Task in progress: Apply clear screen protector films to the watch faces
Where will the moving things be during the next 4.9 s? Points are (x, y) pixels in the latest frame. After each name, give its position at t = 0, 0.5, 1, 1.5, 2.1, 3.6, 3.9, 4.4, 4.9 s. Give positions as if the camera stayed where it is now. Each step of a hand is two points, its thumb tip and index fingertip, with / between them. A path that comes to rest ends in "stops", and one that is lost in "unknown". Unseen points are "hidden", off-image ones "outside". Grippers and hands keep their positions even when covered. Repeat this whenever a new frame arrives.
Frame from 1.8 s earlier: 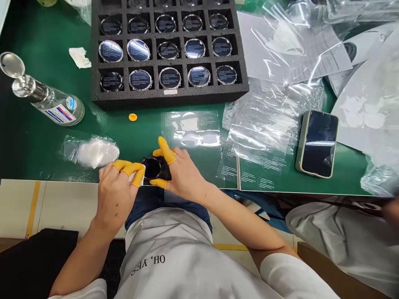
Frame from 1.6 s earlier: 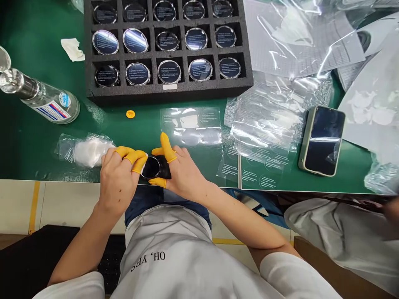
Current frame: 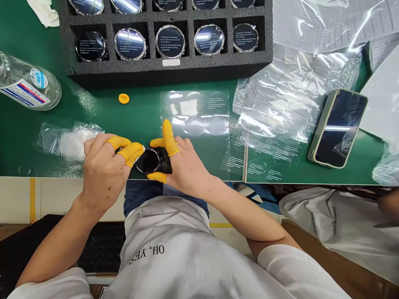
small white wiping cloth: (142, 152) (99, 124) stops
clear backing sheet of screen protectors: (195, 115) (195, 115) (193, 130) (200, 170) (196, 172) (186, 131) stops
left hand: (135, 149)/(139, 153) (104, 116)/(96, 108) (190, 125)/(191, 127) (193, 180)/(198, 173) (190, 183)/(197, 181) (137, 148)/(136, 148) (145, 150)/(141, 148) (142, 150)/(141, 147) (142, 151)/(144, 149)
right hand: (144, 172)/(149, 125) (145, 178)/(157, 121) (211, 133)/(215, 98) (215, 195)/(254, 179) (210, 199)/(241, 187) (187, 148)/(197, 103) (148, 179)/(145, 135) (148, 173)/(146, 134) (149, 172)/(146, 137)

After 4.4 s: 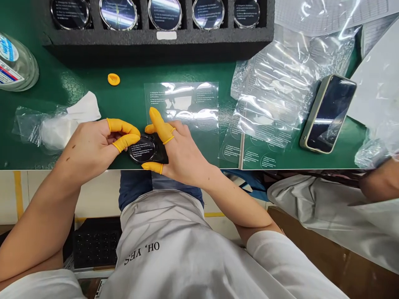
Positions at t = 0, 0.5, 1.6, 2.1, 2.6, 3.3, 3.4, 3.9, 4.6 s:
left hand: (136, 136)/(135, 135) (135, 138)/(138, 136) (139, 136)/(137, 137) (138, 134)/(136, 137) (136, 136)/(135, 136) (140, 135)/(138, 133) (132, 133)/(134, 129) (139, 175)/(136, 161) (142, 170)/(135, 170)
right hand: (143, 163)/(139, 120) (143, 162)/(139, 124) (143, 163)/(141, 127) (143, 163)/(140, 129) (144, 162)/(141, 130) (144, 162)/(142, 130) (143, 162)/(140, 130) (140, 165)/(140, 129) (141, 162)/(142, 132)

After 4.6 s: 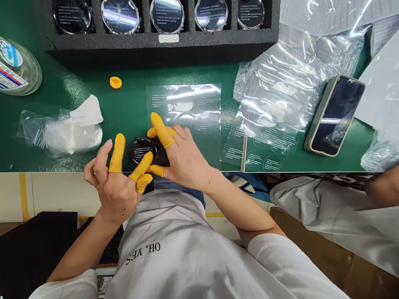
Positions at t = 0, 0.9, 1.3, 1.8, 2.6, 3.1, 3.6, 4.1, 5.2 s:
round black smartwatch: (144, 150) (145, 151) (144, 152) (146, 151) (147, 153) (146, 155) (146, 156) (147, 157) outside
round printed protector film: (144, 151) (145, 152) (144, 152) (146, 151) (147, 153) (146, 155) (146, 156) (147, 157) outside
left hand: (144, 173)/(137, 173) (141, 163)/(136, 162) (155, 162)/(150, 154) (136, 155)/(129, 169) (155, 170)/(149, 152) (162, 165)/(150, 157) (168, 175)/(153, 160) (167, 180)/(152, 158) unknown
right hand: (142, 165)/(143, 134) (141, 167)/(142, 132) (144, 162)/(144, 134) (141, 166)/(144, 135) (146, 167)/(145, 121) (145, 167)/(154, 114) (145, 171)/(149, 120) (147, 169)/(153, 117) (138, 177)/(165, 95)

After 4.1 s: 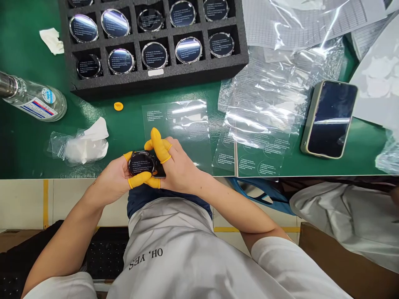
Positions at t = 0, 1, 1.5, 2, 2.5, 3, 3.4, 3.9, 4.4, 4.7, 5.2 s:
round black smartwatch: (142, 164) outside hidden hidden hidden hidden hidden hidden hidden hidden hidden
round black smartwatch: hidden outside outside (125, 75) (143, 160) (149, 159) (142, 162) (142, 163) (144, 162) (146, 161) (143, 162)
small white wiping cloth: (96, 130) (96, 130) (96, 130) (96, 130) (96, 130) (96, 130) (96, 130) (110, 131) (133, 159) (134, 163) (136, 169)
round printed protector film: (142, 164) outside hidden hidden hidden hidden hidden hidden hidden hidden hidden
left hand: (157, 182)/(148, 164) outside outside unknown
right hand: (143, 174)/(143, 133) (134, 180)/(145, 118) (137, 171)/(140, 122) (138, 172)/(159, 112) (136, 180)/(136, 140) (139, 174)/(139, 137) (142, 175)/(137, 131) (142, 175)/(140, 131) (138, 175)/(141, 143) stops

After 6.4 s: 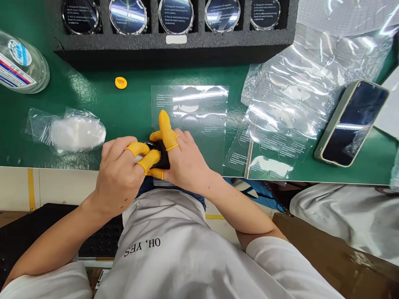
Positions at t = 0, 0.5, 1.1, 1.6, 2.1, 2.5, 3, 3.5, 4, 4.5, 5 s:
small white wiping cloth: (137, 158) (138, 160) (120, 139) (101, 117) stops
round printed protector film: hidden hidden (163, 98) (164, 95) (166, 93) (170, 97) (139, 154) (144, 155) stops
left hand: (143, 156)/(153, 161) (122, 166)/(134, 167) (130, 101)/(130, 94) unknown
right hand: (142, 166)/(146, 134) (140, 167)/(145, 134) (144, 168)/(152, 117) (171, 128)/(168, 121) (173, 125)/(166, 112) (179, 123)/(170, 99) (152, 172)/(161, 106) (141, 173)/(145, 124) (140, 173)/(144, 121) (141, 172)/(146, 117) (141, 171)/(146, 117)

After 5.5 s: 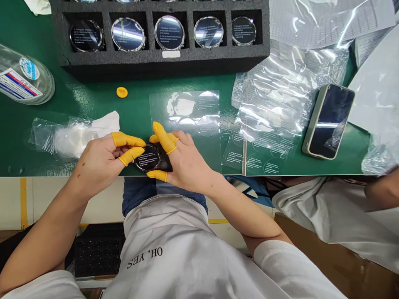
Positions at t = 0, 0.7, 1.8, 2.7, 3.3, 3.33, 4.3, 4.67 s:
left hand: (144, 149)/(142, 145) (147, 188)/(142, 175) (147, 174)/(147, 169) (148, 169)/(150, 161) (151, 168)/(151, 163) (151, 168)/(151, 162) (134, 160)/(130, 140) (131, 169)/(121, 166)
right hand: (144, 175)/(146, 124) (143, 173)/(144, 136) (144, 169)/(145, 133) (146, 167)/(147, 136) (146, 166)/(146, 139) (146, 166)/(146, 139) (142, 171)/(144, 134) (142, 170)/(147, 143)

